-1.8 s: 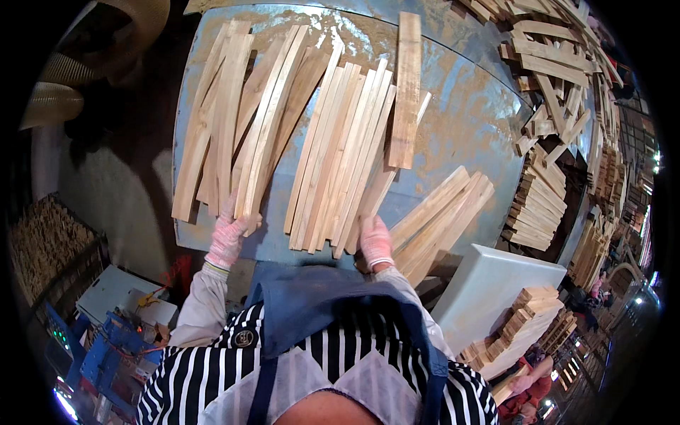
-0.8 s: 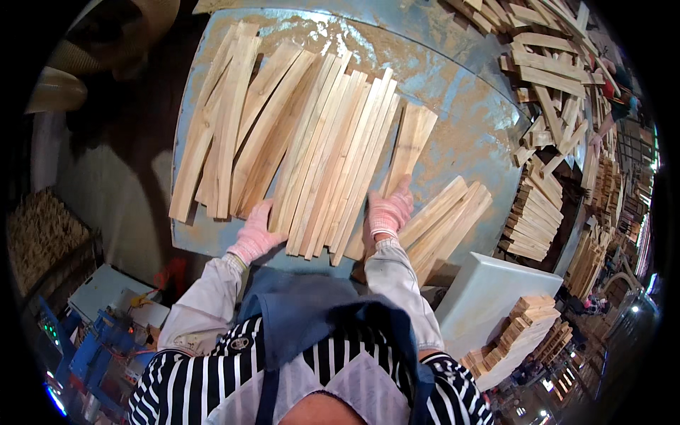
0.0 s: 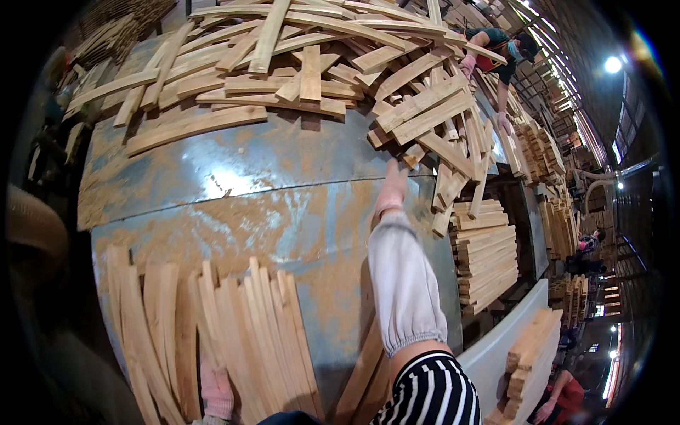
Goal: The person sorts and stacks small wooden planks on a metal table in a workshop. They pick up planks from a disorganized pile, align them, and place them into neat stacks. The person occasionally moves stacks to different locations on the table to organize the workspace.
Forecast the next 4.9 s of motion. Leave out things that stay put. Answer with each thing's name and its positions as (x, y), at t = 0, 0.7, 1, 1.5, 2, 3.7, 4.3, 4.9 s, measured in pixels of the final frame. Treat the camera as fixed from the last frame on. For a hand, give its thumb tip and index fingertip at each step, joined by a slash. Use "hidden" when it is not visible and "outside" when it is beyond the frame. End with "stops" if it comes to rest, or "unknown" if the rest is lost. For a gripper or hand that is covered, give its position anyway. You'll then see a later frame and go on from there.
bundle of wooden planks: (260, 345) (260, 345) (260, 345) (260, 345) (260, 345) (266, 364) (284, 360) (281, 365)
pair of wooden planks: (427, 109) (377, 170) (351, 253) (337, 241) (318, 333) hidden hidden hidden
wooden plank: (446, 154) (399, 202) (382, 311) (382, 311) (382, 311) hidden hidden hidden
left hand: (224, 370)/(204, 352) (219, 360)/(200, 340) (223, 363)/(204, 344) (222, 351)/(202, 334) (218, 341)/(203, 328) (208, 335)/(194, 321) (155, 305)/(182, 291) (221, 371)/(216, 349)
right hand: (401, 166)/(405, 166) (372, 210)/(365, 205) (362, 325)/(367, 320) (316, 277)/(354, 252) (332, 359)/(348, 333) (318, 331)/(332, 315) (400, 316)/(386, 294) (326, 375)/(340, 354)

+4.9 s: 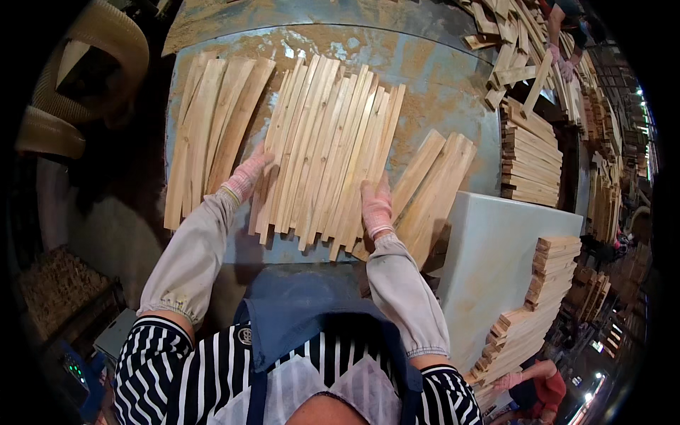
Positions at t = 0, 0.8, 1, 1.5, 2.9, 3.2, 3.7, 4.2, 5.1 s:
bundle of wooden planks: (327, 154) (315, 146) (313, 144) (308, 136) (308, 136) (308, 136) (308, 136) (316, 154) (444, 195)
wooden plank: hidden hidden hidden hidden (283, 113) (261, 83) hidden hidden hidden
left hand: (269, 152)/(268, 145) (354, 216)/(340, 182) (348, 214)/(340, 182) (299, 244)/(298, 240) (285, 215)/(291, 215) (263, 198)/(263, 191) (273, 190)/(259, 172) (274, 174)/(261, 155) (330, 160)/(337, 139)
right hand: (366, 182)/(383, 171) (372, 72)/(380, 78) (383, 84)/(392, 72) (426, 156)/(443, 144) (276, 142)/(280, 127) (271, 140)/(275, 132) (334, 44)/(343, 31) (355, 176)/(371, 172) (432, 237)/(464, 220)

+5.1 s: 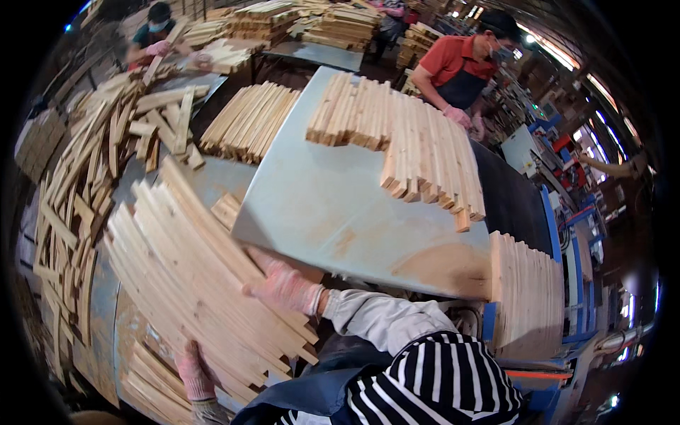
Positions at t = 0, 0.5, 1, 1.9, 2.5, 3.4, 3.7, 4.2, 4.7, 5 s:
bundle of wooden planks: (202, 282) (389, 137) (416, 143) (432, 129) stops
bundle of wooden planks: hidden hidden (172, 133) (172, 133) (165, 141) (178, 330) (186, 337) (181, 340) (196, 360) (196, 361)
left hand: (189, 343)/(182, 329) (368, 131)/(359, 143) (401, 117)/(386, 126) (170, 325)/(169, 326) (162, 155)/(156, 162) (230, 364)/(228, 361) (228, 350)/(215, 361) (223, 375)/(221, 378) (235, 362)/(215, 382) (229, 361)/(208, 380)
right hand: (244, 289)/(247, 247) (435, 170)/(435, 145) (450, 137)/(457, 140) (182, 182)/(192, 176) (172, 136)/(177, 138) (212, 346)/(207, 316) (243, 358)/(232, 325) (233, 347)/(217, 320) (125, 268)/(130, 271) (86, 213)/(89, 219)

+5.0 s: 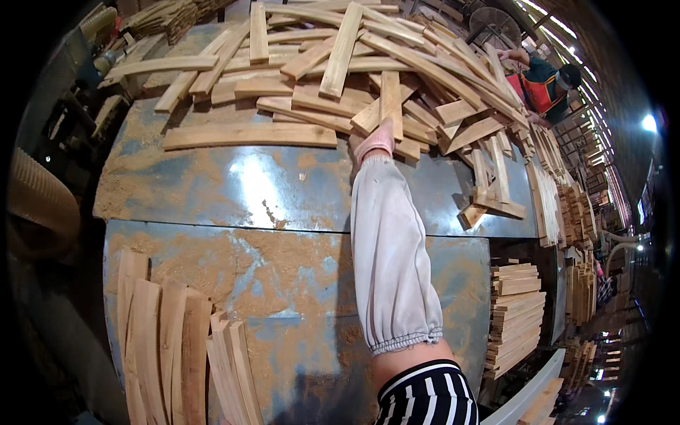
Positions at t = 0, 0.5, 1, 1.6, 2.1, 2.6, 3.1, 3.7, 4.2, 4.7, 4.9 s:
bundle of wooden planks: (234, 372) (237, 372) (254, 364) (252, 359) (228, 362) (236, 369) stops
wooden plank: hidden (384, 215) (290, 384) (286, 375) (277, 368) (260, 370) (260, 370) (260, 370) hidden hidden hidden
wooden plank: (391, 104) (391, 104) (391, 104) (391, 104) (391, 104) (391, 104) (340, 217) (285, 326) hidden hidden hidden
wooden plank: (341, 50) (341, 50) (341, 50) (341, 50) (341, 50) (341, 50) (341, 50) (341, 50) (326, 107) hidden hidden
wooden plank: hidden hidden hidden hidden hidden (412, 149) (412, 149) (412, 149) (412, 149) (398, 134) (388, 139)
left hand: outside/(223, 406) outside/(224, 412) (283, 424)/(236, 398) outside/(235, 401) (253, 424)/(213, 401) outside/(224, 405) outside/(228, 409) outside/(232, 409) outside/(229, 406) outside/(219, 403) outside/(219, 403)
right hand: (390, 116)/(374, 118) (376, 312)/(382, 309) outside/(300, 422) (296, 391)/(315, 371) (263, 400)/(272, 378) (277, 362)/(286, 340) (339, 303)/(350, 280) (306, 419)/(316, 391) (322, 154)/(357, 134) (431, 197)/(443, 176) (407, 203)/(423, 186)

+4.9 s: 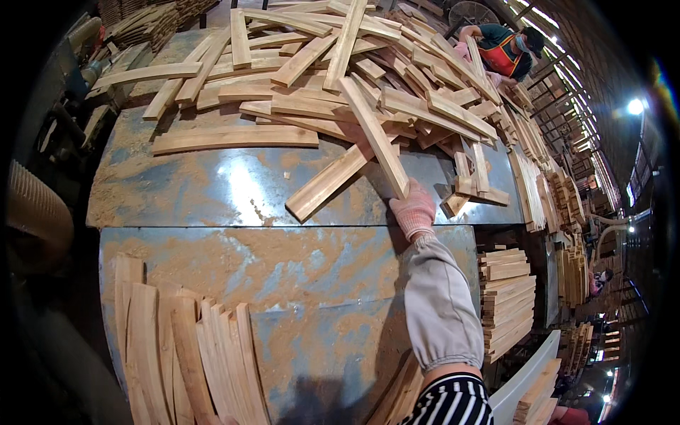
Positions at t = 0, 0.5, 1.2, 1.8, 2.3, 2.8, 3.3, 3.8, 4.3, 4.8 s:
bundle of wooden planks: (232, 363) (232, 363) (254, 362) (261, 368) (261, 368) (261, 368) (261, 368) (269, 373) (265, 374) (273, 377)
wooden plank: (375, 136) (336, 137) (277, 373) hidden hidden hidden hidden hidden hidden hidden
wooden plank: (234, 138) (234, 138) (234, 138) (238, 147) (306, 109) (322, 174) (334, 253) (317, 379) (314, 372) hidden
left hand: (270, 423)/(221, 403) outside/(231, 413) outside/(230, 407) (257, 422)/(221, 409) (240, 417)/(212, 410) outside/(229, 416) outside/(226, 409) (247, 399)/(207, 381) (239, 392)/(205, 373) (233, 397)/(215, 386)
right hand: (396, 198)/(411, 181) (330, 147)/(367, 169) outside/(296, 414) (243, 162)/(259, 137) (346, 131)/(358, 104) (331, 215)/(357, 183) (323, 276)/(335, 255) (312, 410)/(322, 382) (314, 396)/(327, 382) (333, 342)/(349, 324)

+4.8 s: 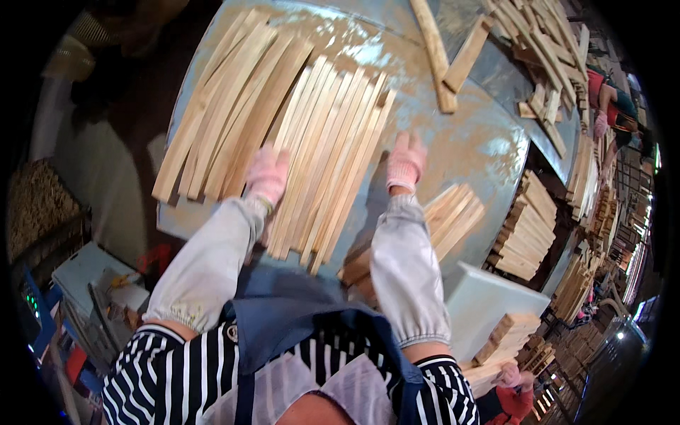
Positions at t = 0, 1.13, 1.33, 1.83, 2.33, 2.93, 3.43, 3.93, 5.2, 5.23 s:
bundle of wooden planks: (324, 159) (326, 166) (324, 177) (322, 180) (472, 104) (334, 177) (328, 178) (356, 185) (449, 395) (449, 393)
wooden plank: (467, 53) (401, 167) (368, 192) hidden hidden hidden hidden hidden hidden hidden
wooden plank: (435, 53) (392, 168) (364, 182) hidden hidden hidden hidden hidden hidden hidden
left hand: (285, 154)/(270, 145) (291, 152)/(278, 146) (290, 145)/(277, 138) (305, 128)/(287, 122) (367, 69)/(386, 36) (290, 170)/(294, 152) (292, 175)/(294, 162) (293, 191)/(303, 167) (481, 400)/(493, 382) (482, 399)/(498, 382)
right hand: (402, 132)/(418, 130) (381, 204)/(375, 201) (354, 226)/(360, 224) (382, 148)/(388, 143) (504, 190)/(533, 177) (385, 208)/(374, 195) (358, 214)/(365, 209) (363, 272)/(390, 261) (452, 415)/(452, 412) (453, 420)/(455, 415)

